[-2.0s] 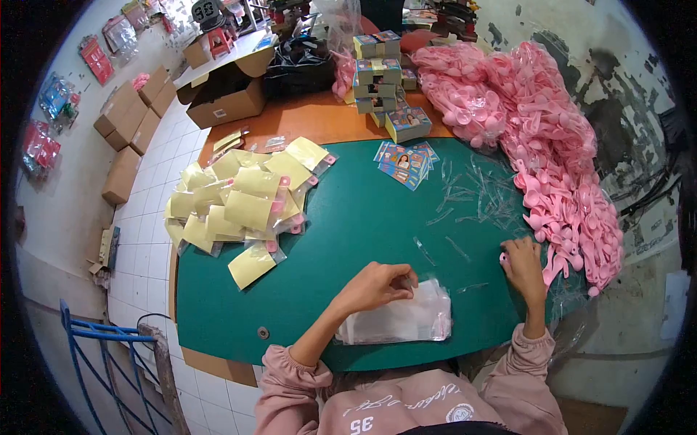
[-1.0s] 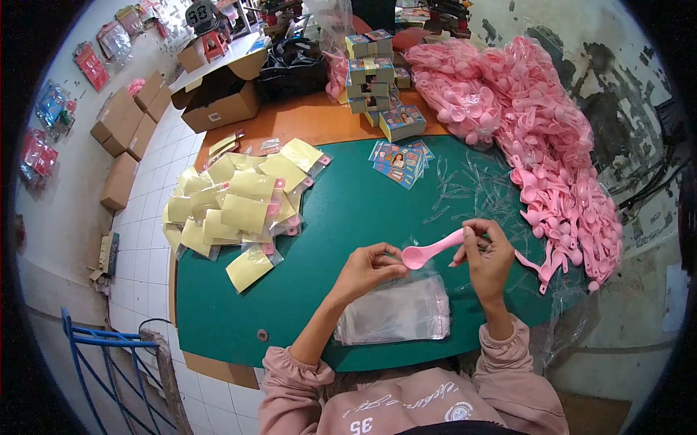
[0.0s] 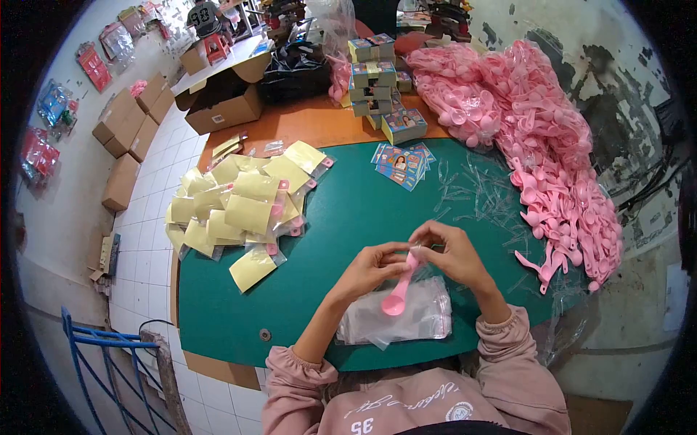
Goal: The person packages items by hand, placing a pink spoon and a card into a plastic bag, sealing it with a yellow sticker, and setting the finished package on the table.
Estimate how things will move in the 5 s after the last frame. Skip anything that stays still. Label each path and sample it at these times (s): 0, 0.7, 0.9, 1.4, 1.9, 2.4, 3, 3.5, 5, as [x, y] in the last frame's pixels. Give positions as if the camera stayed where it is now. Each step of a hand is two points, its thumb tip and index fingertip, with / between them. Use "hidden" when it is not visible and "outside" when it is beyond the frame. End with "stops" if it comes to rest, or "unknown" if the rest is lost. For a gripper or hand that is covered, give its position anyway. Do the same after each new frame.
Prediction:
pink plastic spoon: [401, 287] [360, 274] [361, 274] [367, 277] [386, 286] [403, 258] [402, 248] [400, 240] [406, 248]
clear plastic bag: [394, 296] [370, 252] [371, 252] [380, 263] [391, 276] [406, 249] [387, 219] [389, 221] [391, 226]
picture card with yellow back: [400, 166] [397, 164] [401, 163] [408, 216] [410, 255] [398, 245] [388, 210] [390, 213] [392, 219]
left hand: [410, 267]/[416, 254] [358, 225]/[378, 225] [361, 226]/[380, 229] [376, 230]/[390, 235] [398, 258]/[384, 219] [375, 262]/[378, 232] [377, 254]/[361, 229] [378, 256]/[371, 232] [386, 252]/[378, 250]
right hand: [415, 250]/[415, 241] [403, 161]/[408, 151] [413, 160]/[414, 146] [425, 205]/[411, 189] [413, 257]/[407, 247] [421, 241]/[423, 236] [399, 265]/[394, 250] [386, 274]/[388, 264] [411, 246]/[414, 247]

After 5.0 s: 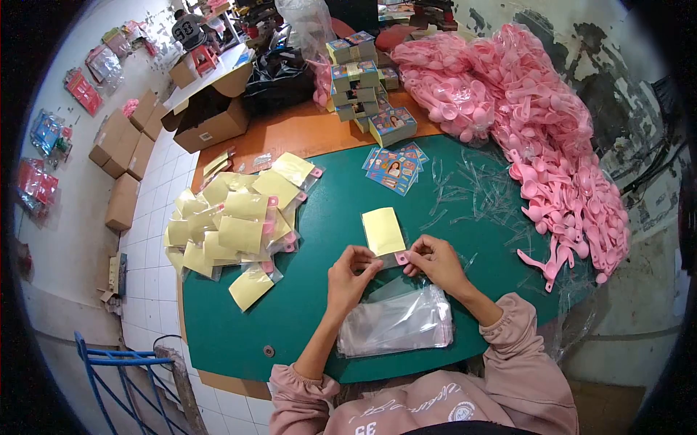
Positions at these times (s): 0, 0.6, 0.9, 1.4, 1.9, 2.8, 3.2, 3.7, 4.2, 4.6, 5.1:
pink plastic spoon: [401, 258] [378, 257] hidden hidden hidden hidden hidden hidden hidden hidden hidden
clear plastic bag: [384, 236] [364, 233] [278, 210] hidden hidden hidden hidden hidden hidden hidden hidden
picture card with yellow back: [382, 231] [362, 227] [275, 203] hidden hidden hidden hidden hidden hidden hidden hidden
pile of yellow packages: [233, 217] [233, 217] [232, 216] [219, 212] [224, 217] [222, 213] [222, 215] [230, 213] [262, 196] [254, 215] [250, 216]
left hand: [380, 263]/[373, 262] [353, 257]/[345, 235] [284, 237]/[269, 208] [224, 240]/[200, 217] [176, 239]/[180, 238] [200, 227]/[185, 211] [175, 227]/[158, 227] [193, 225]/[182, 213] [233, 163]/[219, 151] [205, 206]/[193, 192] [243, 185]/[239, 162]
right hand: [406, 255]/[409, 255] [408, 256]/[401, 239] [412, 250]/[408, 246] stops

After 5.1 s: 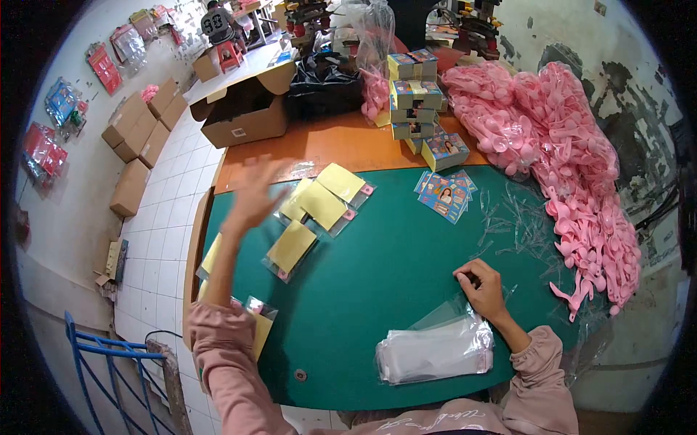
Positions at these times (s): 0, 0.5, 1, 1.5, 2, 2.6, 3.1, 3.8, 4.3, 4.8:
pile of yellow packages: [292, 228] [226, 249] [212, 287] [216, 284] hidden hidden hidden hidden hidden hidden
yellow spoon package: [259, 328] [259, 328] [259, 328] [220, 311] hidden hidden hidden hidden hidden hidden
yellow spoon package: [344, 184] [253, 204] hidden hidden hidden hidden hidden hidden hidden hidden
pink plastic spoon: hidden hidden hidden hidden hidden hidden [547, 250] [483, 255] stops
clear plastic bag: hidden hidden hidden hidden hidden [453, 318] [458, 293] [436, 294] [434, 298] [435, 292]
left hand: [288, 193]/[285, 167] [266, 238]/[264, 215] [200, 226]/[191, 216] [246, 315]/[216, 279] [189, 248]/[181, 243] [447, 321]/[442, 299] [459, 297]/[455, 275] [452, 272]/[447, 262] stops
right hand: [461, 275]/[459, 274] [458, 277]/[458, 276] [458, 277]/[457, 277] [458, 277]/[457, 277] [457, 276]/[458, 275] [561, 268]/[561, 260] [556, 246]/[549, 245] [503, 241]/[489, 238] [504, 243]/[495, 237] [504, 243]/[497, 237]

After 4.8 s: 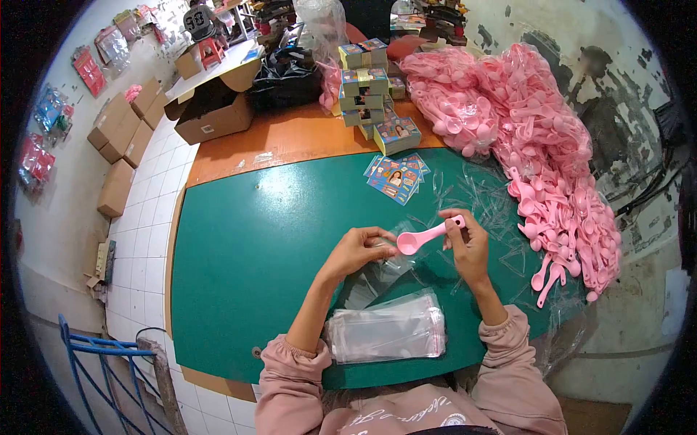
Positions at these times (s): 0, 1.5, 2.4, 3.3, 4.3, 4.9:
pink plastic spoon: [429, 234] [363, 268] [371, 270] [375, 275] [410, 256] [406, 253]
clear plastic bag: [379, 272] [373, 263] [382, 264] [385, 263] [413, 249] [396, 231]
picture card with yellow back: [394, 179] [394, 179] [422, 218] [402, 244] [402, 241] [397, 222]
left hand: [395, 253]/[394, 244] [376, 218]/[390, 221] [384, 230]/[392, 237] [394, 242]/[386, 208] [373, 260]/[362, 227] [375, 266]/[372, 239]
right hand: [446, 222]/[439, 216] [399, 206]/[389, 210] [437, 206]/[425, 196] [416, 247]/[412, 235] [425, 242]/[426, 236] [386, 280]/[388, 267]

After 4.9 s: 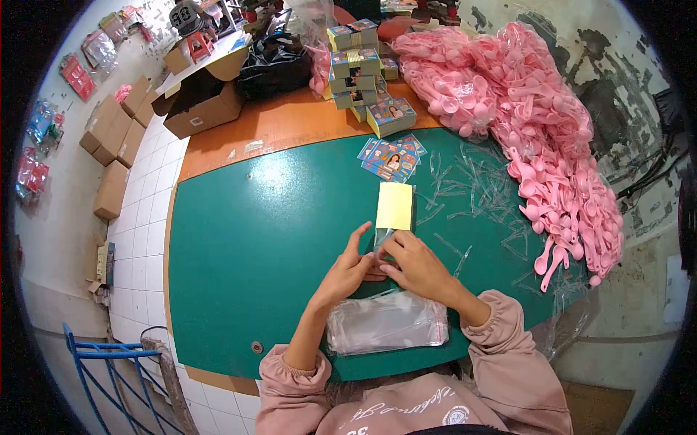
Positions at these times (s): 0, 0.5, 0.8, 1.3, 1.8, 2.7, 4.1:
pink plastic spoon: [404, 238] [401, 235] [396, 239] [404, 237] [411, 252] [411, 250] [230, 224]
clear plastic bag: [393, 215] [392, 218] [389, 222] [394, 218] [399, 231] [391, 229] [221, 210]
picture card with yellow back: [394, 206] [392, 208] [389, 211] [392, 209] [399, 222] [389, 223] [217, 206]
left hand: [372, 252]/[368, 224] [371, 252]/[370, 229] [375, 253]/[367, 222] [378, 248]/[392, 244] [390, 267]/[388, 253] [384, 260]/[380, 253] [401, 276]/[405, 263]
right hand: [385, 267]/[386, 253] [386, 267]/[386, 260] [396, 274]/[399, 266] [430, 245]/[431, 225] [419, 265]/[425, 255] [416, 242]/[417, 233] [466, 226]/[470, 214]

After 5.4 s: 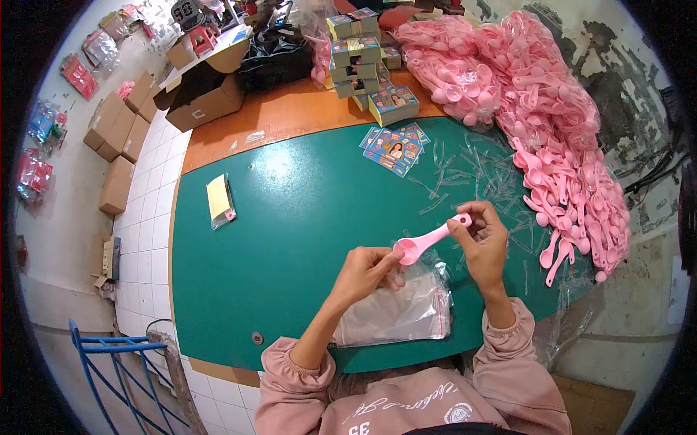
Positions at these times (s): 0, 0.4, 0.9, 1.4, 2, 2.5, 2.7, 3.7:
pink plastic spoon: [431, 238] [437, 235] [438, 240] [428, 250] [382, 276] [370, 265] [372, 264] [377, 267]
clear plastic bag: [394, 283] [398, 273] [395, 284] [405, 278] [391, 257] [385, 245] [386, 247] [395, 254]
picture card with yellow back: [393, 151] [393, 151] [393, 151] [393, 151] [393, 151] [408, 142] [417, 174] [434, 194]
left hand: [397, 256]/[399, 265] [399, 263]/[402, 269] [404, 270]/[405, 269] [408, 267]/[411, 271] [391, 232]/[408, 234] [375, 217]/[391, 221] [380, 216]/[395, 220] [392, 222]/[406, 230]
right hand: [450, 222]/[459, 208] [459, 220]/[467, 207] [457, 222]/[466, 206] [439, 235]/[447, 214] [423, 217]/[414, 203] [420, 147]/[420, 132] [436, 172]/[429, 159] [459, 187]/[445, 167]

